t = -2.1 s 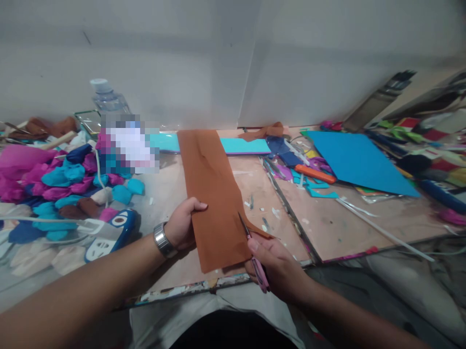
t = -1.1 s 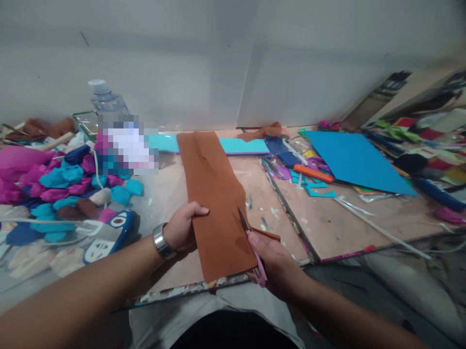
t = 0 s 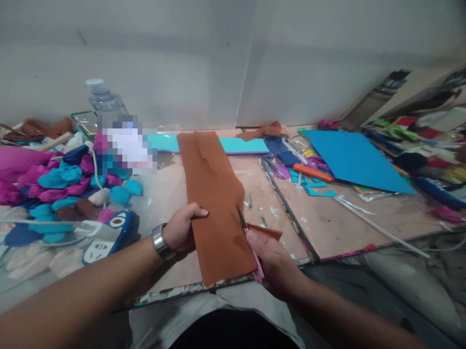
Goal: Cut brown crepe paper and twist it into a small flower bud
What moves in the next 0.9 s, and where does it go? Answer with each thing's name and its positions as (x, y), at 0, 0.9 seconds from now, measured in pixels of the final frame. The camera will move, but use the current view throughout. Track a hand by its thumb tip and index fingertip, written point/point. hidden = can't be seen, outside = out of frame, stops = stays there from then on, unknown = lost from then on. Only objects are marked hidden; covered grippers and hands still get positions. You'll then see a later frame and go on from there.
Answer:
left hand: (208, 213)/(224, 203) (209, 203)/(222, 205)
right hand: (242, 230)/(227, 235) (241, 230)/(238, 252)

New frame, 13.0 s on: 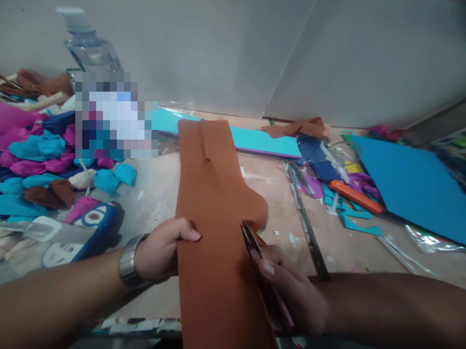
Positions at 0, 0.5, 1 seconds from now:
pink-handled scissors: (262, 266) (250, 254) (255, 255)
right hand: (256, 258)/(267, 300) (241, 261)/(231, 266) (246, 261)/(218, 246)

